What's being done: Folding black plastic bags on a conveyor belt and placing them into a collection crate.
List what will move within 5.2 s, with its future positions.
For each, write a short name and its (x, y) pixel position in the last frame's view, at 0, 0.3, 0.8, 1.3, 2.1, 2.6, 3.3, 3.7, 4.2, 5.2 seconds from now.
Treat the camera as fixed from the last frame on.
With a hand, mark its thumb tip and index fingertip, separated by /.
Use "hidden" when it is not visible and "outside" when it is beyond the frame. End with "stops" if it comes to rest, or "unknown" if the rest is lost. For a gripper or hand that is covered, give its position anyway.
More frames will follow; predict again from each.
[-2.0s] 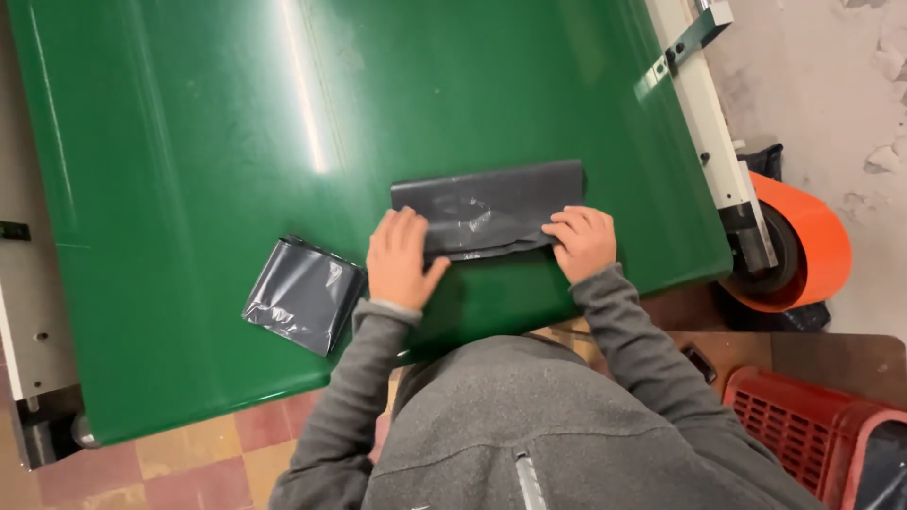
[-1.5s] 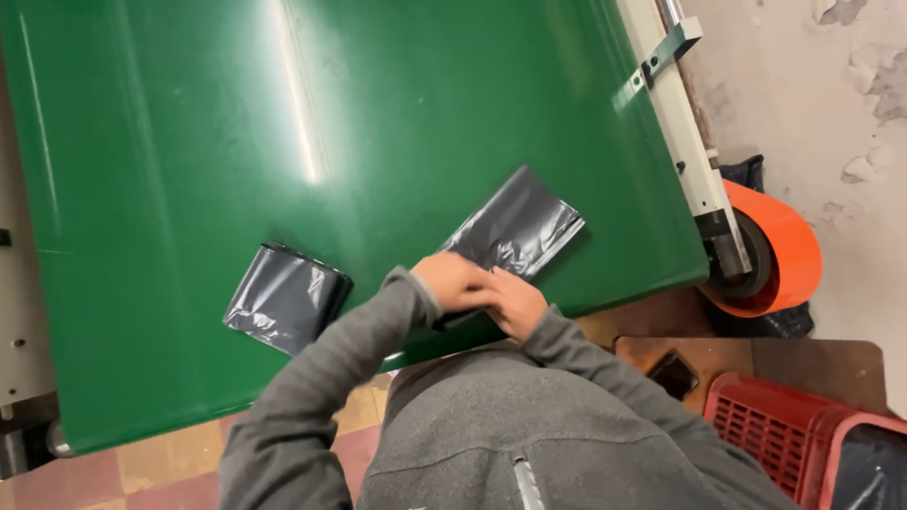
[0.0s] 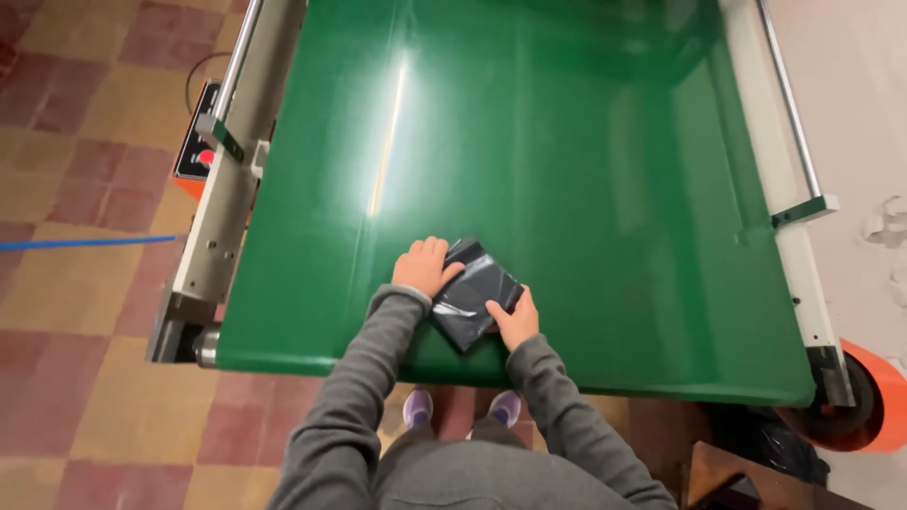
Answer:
black plastic bag: (472, 295) (465, 307) (566, 420) outside outside hidden hidden hidden hidden hidden
black plastic bag: hidden hidden hidden hidden hidden (355, 39) (355, 39) (256, 284) (291, 281) (287, 248)
left hand: (463, 267)/(444, 251) (457, 275)/(444, 257) (621, 416)/(638, 397) (560, 425)/(572, 401) (594, 506)/(604, 483) (434, 473)/(432, 447) (264, 436)/(253, 377) (213, 421)/(213, 401) (206, 215)/(218, 223) (207, 206)/(265, 225)
right hand: (488, 301)/(504, 283) (477, 312)/(510, 270) (590, 415)/(600, 392) outside outside (526, 475)/(541, 447) (331, 425)/(332, 368) (349, 426)/(336, 415) (356, 240)/(363, 227) (340, 206)/(342, 195)

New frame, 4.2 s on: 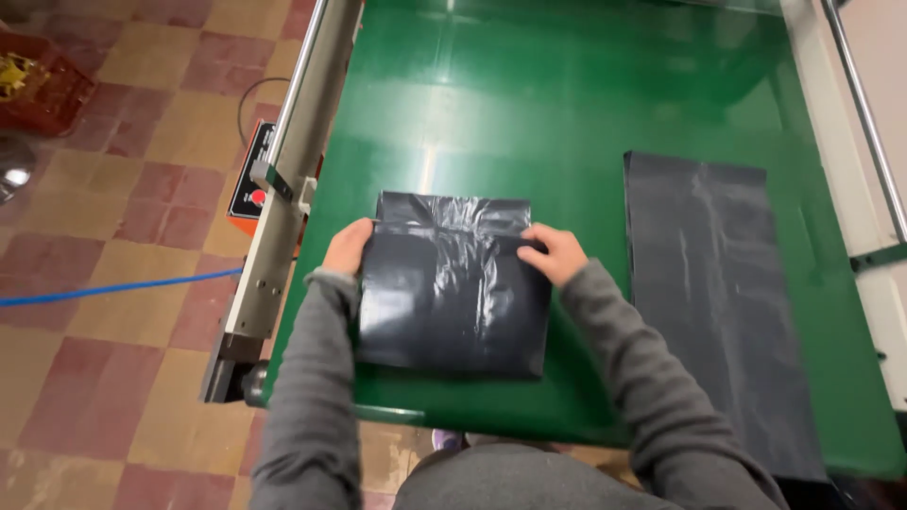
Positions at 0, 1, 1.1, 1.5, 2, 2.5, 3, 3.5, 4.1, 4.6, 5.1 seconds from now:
black plastic bag: (453, 290) (454, 259) (456, 272) (465, 295) (509, 323) (511, 323) (523, 302) stops
black plastic bag: (713, 305) (713, 305) (713, 305) (713, 305) (713, 305) (713, 305) (692, 283) (685, 293) (653, 273) (662, 278) (675, 274)
left hand: (370, 229)/(377, 237) (372, 221)/(411, 238) (347, 220)/(403, 236) (397, 292)/(373, 257) (464, 392)/(458, 383) (483, 308)/(467, 310) (626, 425)/(661, 389) (667, 374)/(665, 366) (628, 207)/(615, 211) (652, 210)/(645, 194) (603, 210)/(638, 227)
right hand: (520, 251)/(524, 239) (496, 219)/(498, 209) (510, 251)/(515, 245) (514, 339)/(506, 328) (478, 383)/(466, 357) (515, 354)/(512, 349) (729, 444)/(743, 377) (803, 393)/(797, 378) (726, 214)/(733, 192) (718, 218)/(721, 204) (781, 297)/(784, 286)

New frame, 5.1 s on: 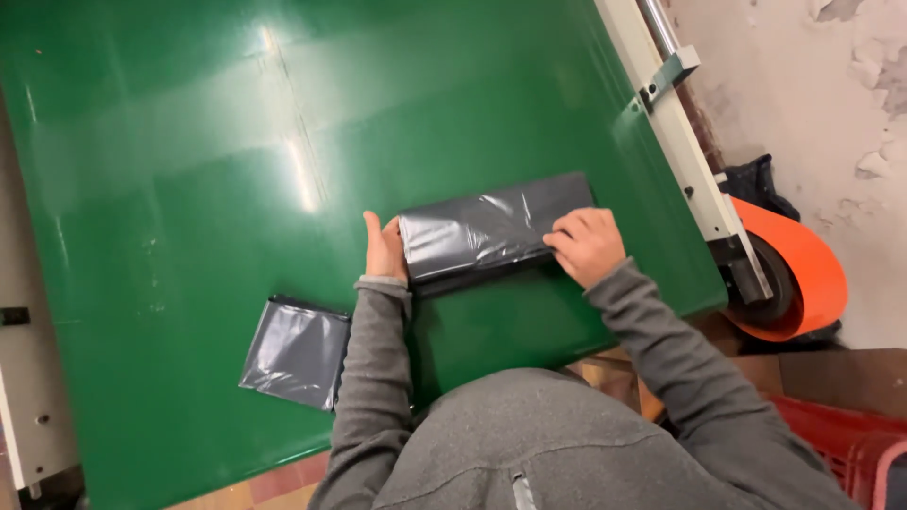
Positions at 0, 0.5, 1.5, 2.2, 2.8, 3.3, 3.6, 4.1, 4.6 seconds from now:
black plastic bag: (493, 229) (499, 251) (562, 293) (352, 353) (402, 463) outside outside outside hidden
left hand: (365, 210)/(421, 206) (456, 310)/(455, 306) (515, 336)/(502, 327) (325, 340)/(297, 333) (397, 434)/(410, 415) (534, 508)/(548, 486) (534, 506)/(543, 483) outside/(506, 504) outside/(316, 491)
right hand: (554, 250)/(548, 241) (499, 326)/(485, 292) (570, 309)/(575, 279) (356, 365)/(381, 323) (417, 454)/(425, 423) outside outside outside/(751, 498) outside/(424, 505)

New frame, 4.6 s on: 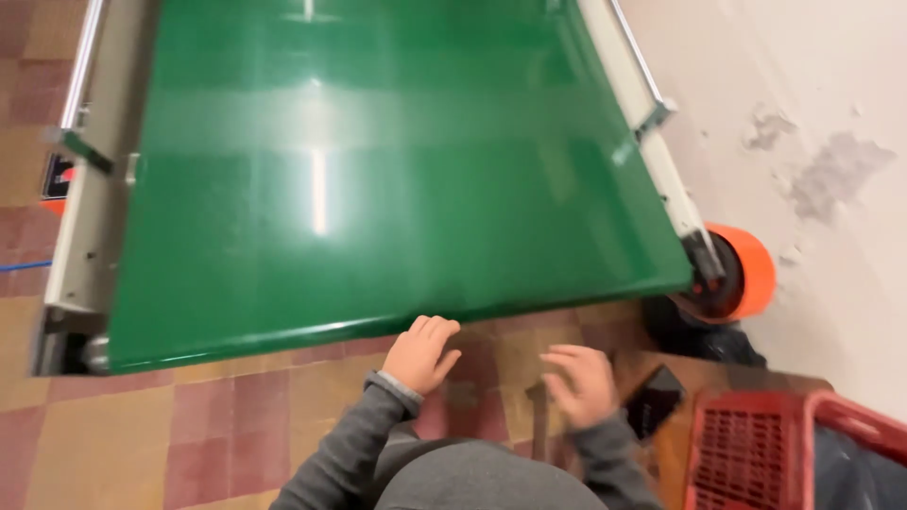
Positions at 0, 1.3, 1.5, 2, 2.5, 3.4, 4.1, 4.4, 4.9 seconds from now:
black plastic bag: hidden (345, 220) (346, 238) (350, 239) (342, 232) (336, 261) (386, 251) (385, 240) (358, 248)
left hand: (456, 354)/(456, 329) (271, 350)/(273, 332) (259, 330)/(261, 315) (267, 171)/(259, 168) (312, 173)/(296, 156) (256, 265)/(227, 241) (339, 222)/(348, 241) (354, 214)/(335, 207) (522, 297)/(532, 276)
right hand: (548, 378)/(547, 355) (406, 333)/(391, 323) (417, 313)/(412, 298) (375, 159)/(378, 152) (370, 170)/(375, 155) (382, 273)/(368, 265) (392, 270)/(386, 265) (427, 269)/(418, 260) (626, 308)/(621, 266)

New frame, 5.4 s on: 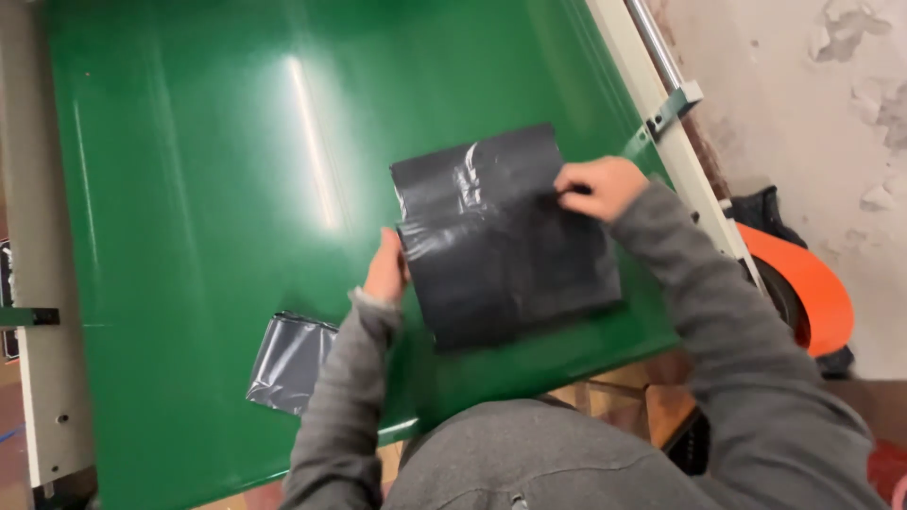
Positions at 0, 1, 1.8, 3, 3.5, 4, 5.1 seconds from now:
black plastic bag: (503, 244) (488, 251) (514, 272) (490, 384) (291, 407) (290, 453) outside
left hand: (386, 245)/(398, 265) (390, 224)/(440, 219) (459, 330)/(459, 326) (441, 417)/(428, 406) (272, 385)/(243, 374) (285, 428)/(280, 412) outside
right hand: (563, 201)/(561, 188) (520, 202)/(520, 194) (508, 342)/(489, 310) (517, 368)/(521, 336) (314, 400)/(342, 362) (295, 436)/(303, 377) outside

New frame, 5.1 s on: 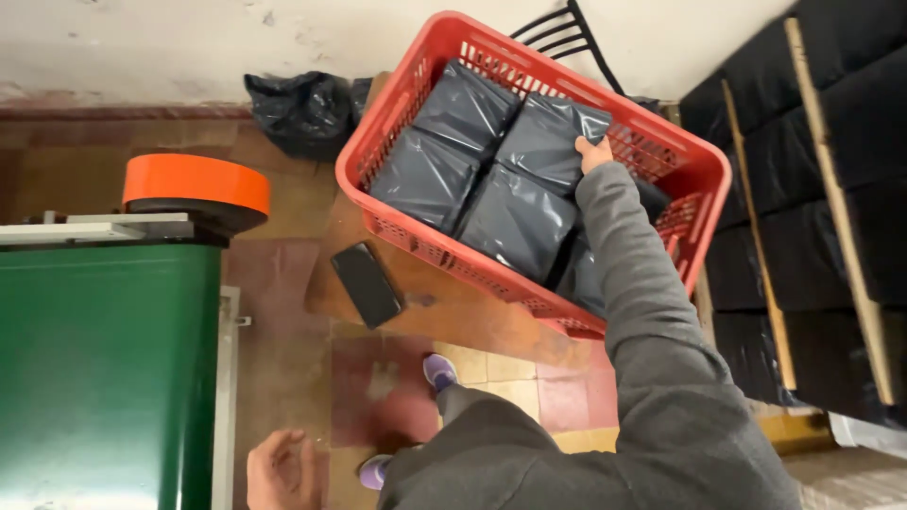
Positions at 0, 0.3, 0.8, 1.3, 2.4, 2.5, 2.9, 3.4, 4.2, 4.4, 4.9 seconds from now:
black plastic bag: (553, 142) (520, 147) (430, 233) hidden hidden hidden hidden hidden hidden hidden hidden
left hand: (307, 442)/(290, 434) (291, 469)/(264, 466) (263, 479)/(246, 493) outside outside outside outside outside outside outside outside
right hand: (576, 136)/(591, 123) (534, 154)/(575, 132) (359, 297)/(356, 277) outside outside outside outside outside outside outside outside

